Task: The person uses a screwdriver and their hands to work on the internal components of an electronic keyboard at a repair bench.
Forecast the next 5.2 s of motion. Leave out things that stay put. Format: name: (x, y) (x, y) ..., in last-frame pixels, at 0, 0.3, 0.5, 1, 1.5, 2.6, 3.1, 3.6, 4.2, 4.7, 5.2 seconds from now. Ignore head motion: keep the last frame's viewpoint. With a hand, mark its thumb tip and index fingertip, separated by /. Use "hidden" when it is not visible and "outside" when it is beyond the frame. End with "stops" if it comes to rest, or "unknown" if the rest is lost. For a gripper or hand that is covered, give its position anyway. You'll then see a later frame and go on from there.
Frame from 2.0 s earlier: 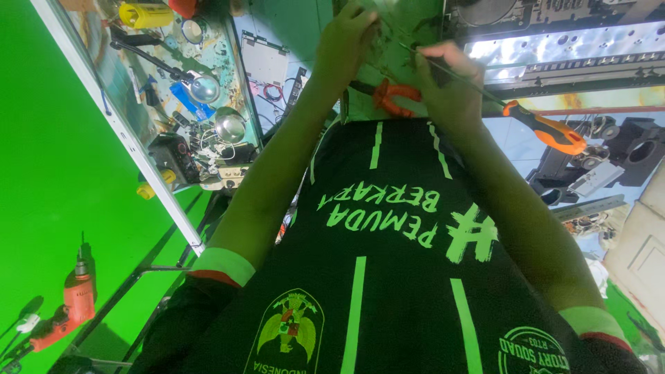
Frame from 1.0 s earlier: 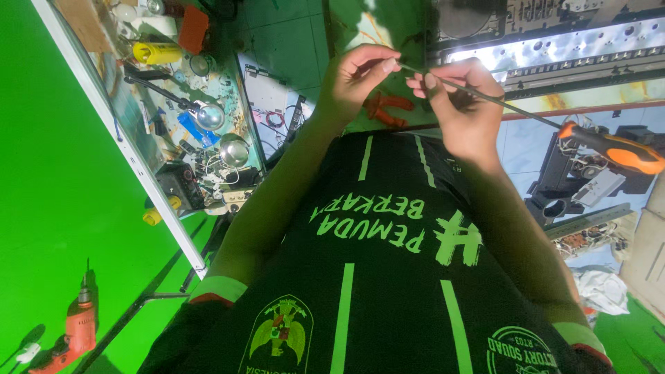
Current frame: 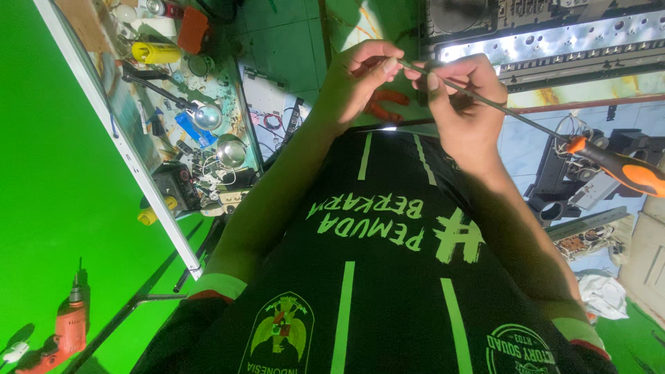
long screwdriver with orange and black handle: (556, 136) (554, 133) (547, 123) (554, 103) (575, 91) (581, 85) (578, 70) (577, 79) (545, 85) (542, 82) (539, 80)
left hand: (390, 64)/(399, 54) (387, 67)/(398, 60) (381, 67)/(391, 62) (382, 67)/(387, 59) (382, 67)/(391, 63) (365, 56)/(369, 33) (369, 49)/(377, 34) (389, 77)/(387, 60) (408, 86)/(411, 64) stops
right hand: (429, 78)/(437, 76) (420, 79)/(428, 77) (413, 77)/(416, 75) (411, 73)/(409, 65) (417, 70)/(418, 62) (430, 63)/(428, 59) (436, 56)/(438, 51) (451, 54)/(453, 51) (444, 62)/(445, 60) stops

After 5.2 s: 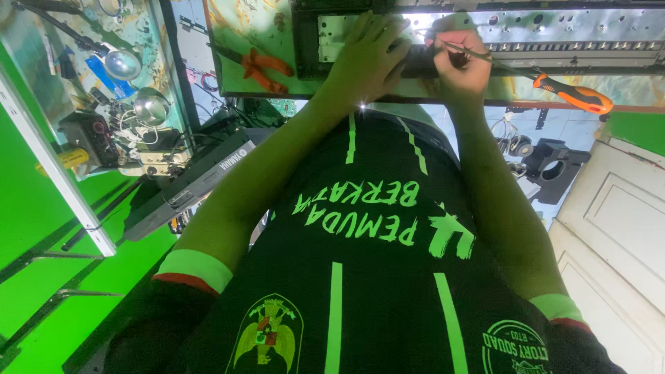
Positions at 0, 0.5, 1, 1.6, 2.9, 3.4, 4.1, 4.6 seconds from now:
long screwdriver with orange and black handle: (528, 76) (523, 78) (520, 80) (477, 79) (462, 40) (433, 66) (407, 32) (395, 25)
left hand: (400, 68)/(405, 42) (401, 70)/(406, 43) (402, 67)/(407, 36) (401, 66)/(405, 35) (387, 41)/(406, 10) (438, 77)/(453, 47) (404, 43)/(418, 9) (397, 35)/outside
right hand: (439, 49)/(438, 44) (437, 51)/(435, 44) (434, 50)/(433, 46) (426, 46)/(428, 46) (421, 41)/(421, 34) (397, 68)/(401, 50) (418, 41)/(410, 2) (403, 32)/(394, 2)

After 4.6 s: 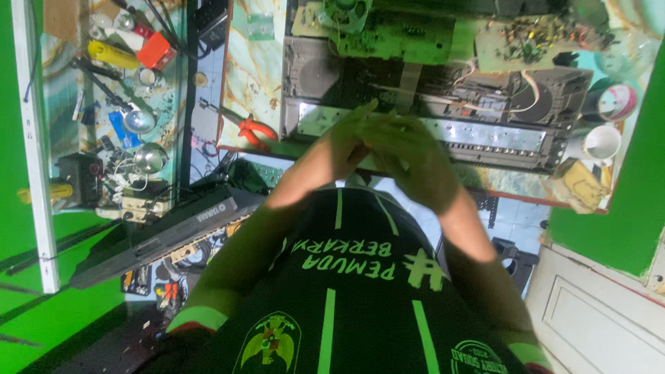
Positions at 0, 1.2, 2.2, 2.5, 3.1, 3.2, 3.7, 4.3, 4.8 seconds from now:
long screwdriver with orange and black handle: (369, 142) (387, 138) (365, 154) (368, 144) (364, 134) (367, 143) (370, 143) (379, 141) (378, 144)
left hand: (372, 147)/(382, 118) (385, 156)/(382, 97) (373, 159)/(364, 95) (368, 149)/(360, 101) (373, 155)/(375, 118) (377, 156)/(371, 107) (375, 148)/(364, 104) (373, 145)/(369, 99) (372, 147)/(366, 98)
right hand: (373, 149)/(367, 131) (375, 139)/(390, 130) (368, 153)/(365, 141) (372, 150)/(364, 130) (372, 158)/(364, 140) (371, 155)/(366, 141) (376, 150)/(367, 133) stops

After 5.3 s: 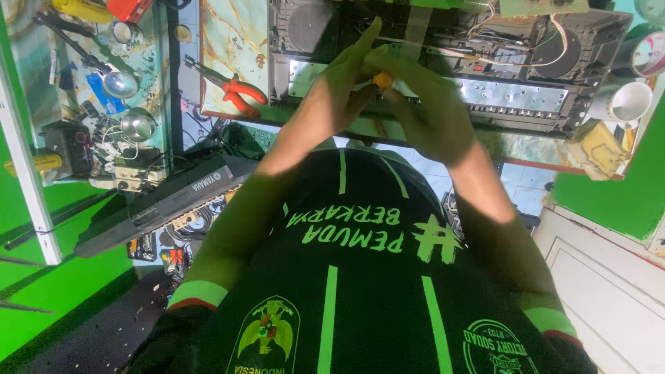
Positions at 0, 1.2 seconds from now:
left hand: (379, 91)/(374, 25) (375, 94)/(381, 69)
right hand: (385, 93)/(380, 62) (372, 86)/(388, 75)

